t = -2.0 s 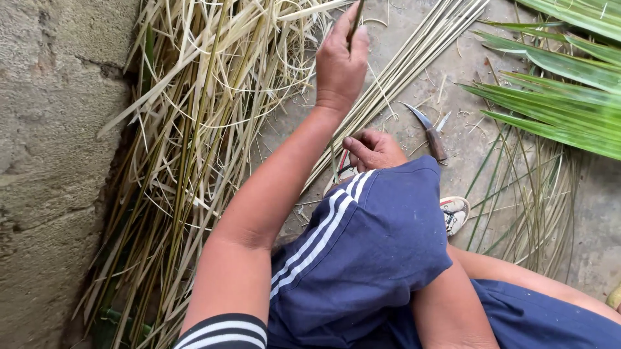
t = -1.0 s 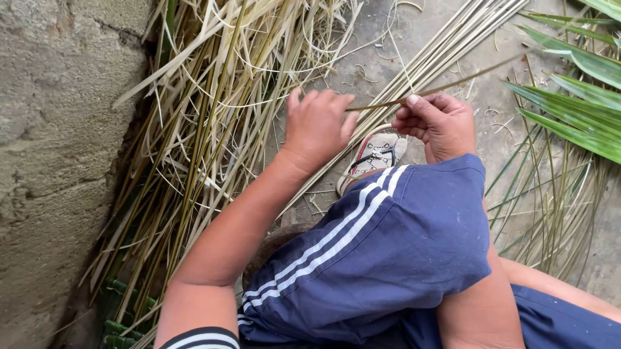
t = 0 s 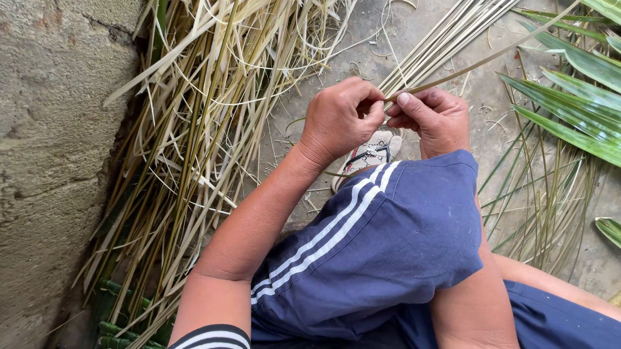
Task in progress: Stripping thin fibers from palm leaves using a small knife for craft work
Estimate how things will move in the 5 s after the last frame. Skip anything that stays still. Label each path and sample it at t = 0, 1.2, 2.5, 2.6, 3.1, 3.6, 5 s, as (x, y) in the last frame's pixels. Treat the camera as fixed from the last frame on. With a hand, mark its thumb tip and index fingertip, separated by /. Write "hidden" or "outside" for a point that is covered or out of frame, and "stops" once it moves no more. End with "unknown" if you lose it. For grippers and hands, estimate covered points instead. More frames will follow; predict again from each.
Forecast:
long green and tan palm strip: (419, 88) (416, 93) (403, 99) (402, 100) (395, 96) (406, 90) (396, 92)
left hand: (376, 105)/(376, 107) (390, 101)/(394, 95) (397, 100)/(395, 103) (395, 105)/(392, 105) (382, 100)/(381, 97) (387, 105)/(401, 91) (387, 96)/(388, 96)
right hand: (404, 97)/(405, 100) (420, 89)/(425, 81) (396, 100)/(398, 94) (394, 106)/(399, 95) (394, 98)/(393, 97) (411, 86)/(411, 87) (401, 101)/(402, 95)

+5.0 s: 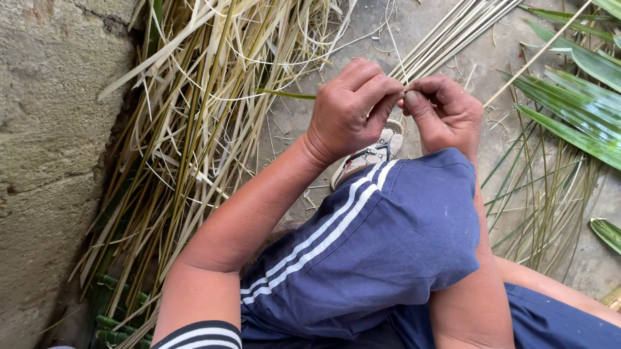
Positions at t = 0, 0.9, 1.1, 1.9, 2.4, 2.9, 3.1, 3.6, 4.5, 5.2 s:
small curved knife with wooden handle: hidden (464, 139) (464, 139) (503, 176) (519, 123) (519, 112) (516, 113) (491, 127) (473, 174) (494, 144)
long green and tan palm strip: (405, 90) (465, 50) (461, 43) (486, 106) (519, 107) (523, 116) (517, 122) (499, 140) (438, 121) (464, 137)
thin pale peeled palm strip: hidden (528, 111) (438, 28) stops
left hand: (395, 94)/(397, 94) (443, 62)/(456, 51) (443, 53)/(458, 41) (456, 110)/(462, 111) (476, 112)/(470, 117) (482, 119)/(474, 126) (476, 123)/(472, 129) (455, 141)/(458, 144) (433, 122)/(429, 124) (444, 144)/(441, 148)
right hand: (409, 99)/(410, 93) (518, 53)/(520, 51) (494, 168)/(490, 176) (467, 193)/(467, 196) (485, 146)/(477, 143) (487, 138)/(485, 121) (486, 139)/(485, 121) (466, 149)/(458, 129) (459, 171)/(443, 162) (472, 144)/(463, 127)

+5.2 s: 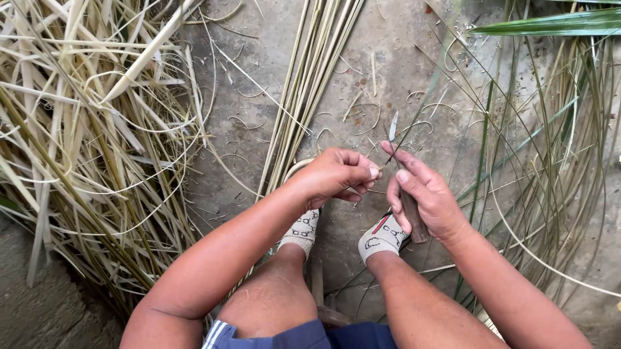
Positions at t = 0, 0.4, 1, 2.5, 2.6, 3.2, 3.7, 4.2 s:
small curved knife with wooden handle: (408, 204) (386, 189) hidden (429, 165) stops
long green and tan palm strip: (398, 147) (434, 156) hidden (375, 191) (376, 192) hidden hidden hidden
narrow green leaf offcut: hidden hidden hidden (559, 59) (559, 59) (559, 59) (559, 59) (519, 66)
left hand: (372, 174)/(374, 173) (371, 182)/(373, 182) (370, 206)/(378, 210) (341, 168)/(341, 165) (343, 161)/(349, 157) (456, 117)/(464, 116) (368, 124)/(372, 114) (389, 101)/(386, 96)
right hand: (400, 174)/(386, 145) (383, 197)/(374, 161) (414, 164)/(401, 144) (504, 310)/(512, 305) (513, 339)/(521, 333) unknown

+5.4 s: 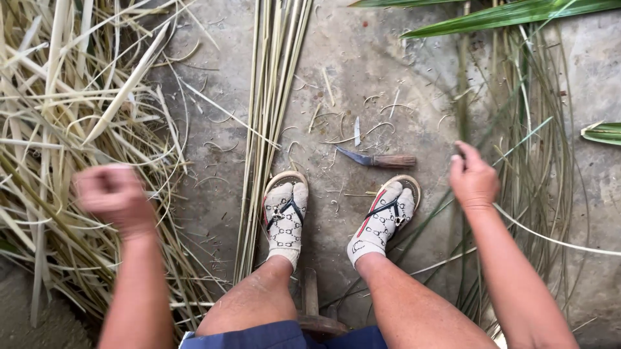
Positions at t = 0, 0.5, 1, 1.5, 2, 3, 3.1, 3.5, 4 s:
small curved knife with wooden handle: (376, 161) (358, 167) (370, 164) (364, 169) (367, 184) (358, 194) (347, 189) (271, 163) (240, 165)
thin white palm fiber: (231, 116) (231, 116) (232, 130) hidden hidden hidden hidden hidden hidden
stiff green palm rib strip: hidden hidden hidden hidden hidden (270, 122) (289, 116) (337, 148) (332, 152)
left hand: (110, 166)/(113, 172) (253, 140)/(243, 126) (242, 137)/(247, 128) (136, 140)/(121, 120) (261, 123)/(254, 101) (263, 123)/(269, 113) (288, 132)/(289, 122) (329, 163)/(334, 155) (321, 169)/(321, 159)
right hand: (457, 160)/(458, 145) (379, 175)/(377, 154) (395, 170)/(390, 159) (397, 177)/(395, 170) (399, 184)/(397, 184) (390, 184)/(391, 190) (389, 178)/(390, 181) (369, 144)/(355, 126) (356, 142)/(341, 128)

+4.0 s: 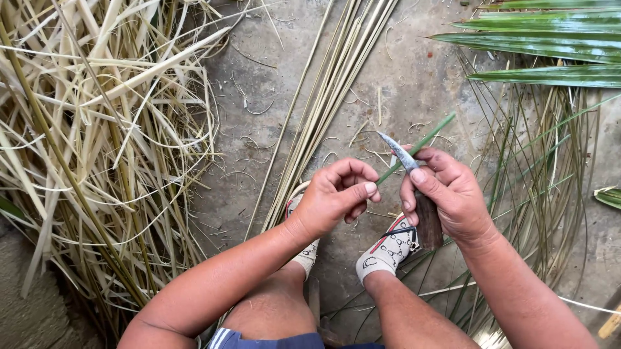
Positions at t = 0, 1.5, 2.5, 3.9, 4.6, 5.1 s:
small curved knife with wooden handle: (420, 192) (412, 145) (368, 210) (369, 216) (387, 200) (392, 200)
stiff green palm rib strip: (388, 174) (359, 169) (351, 175) (346, 186) stops
left hand: (371, 187)/(374, 177) (188, 334)/(183, 318) (339, 190)/(341, 183) (337, 198)/(339, 191) (340, 194)/(342, 192) (338, 198)/(339, 198)
right hand: (418, 170)/(405, 153) (404, 117)/(396, 118) (357, 184)/(342, 175) (353, 190)/(344, 174) (369, 174)/(364, 172) (380, 161)/(378, 165)

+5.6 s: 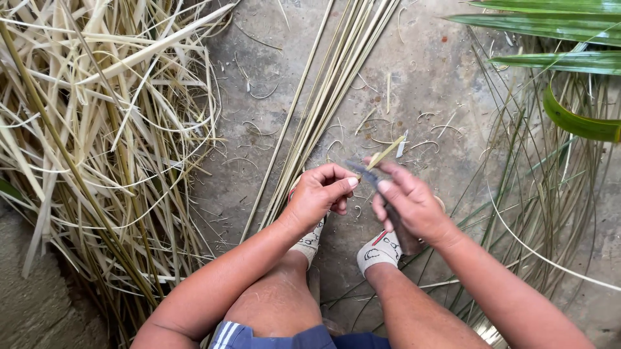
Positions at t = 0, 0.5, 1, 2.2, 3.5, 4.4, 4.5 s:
small curved knife with wooden handle: (388, 204) (389, 205) (433, 165) (441, 174) (427, 176) (434, 160) (439, 163)
stiff green palm rib strip: (363, 173) (370, 174) (361, 184) (353, 166) (351, 157) (351, 177) (347, 169)
left hand: (353, 181)/(352, 181) (354, 188)/(352, 188) (349, 190)/(350, 188) (344, 177)/(347, 173) (342, 169)/(349, 167) (344, 185)/(345, 183) (341, 181)/(341, 182)
right hand: (386, 180)/(375, 164) (382, 187)/(366, 174) (434, 138)/(422, 121) (437, 135)/(428, 117) (421, 139)/(416, 118) (432, 121)/(423, 120) (430, 125)/(418, 115)

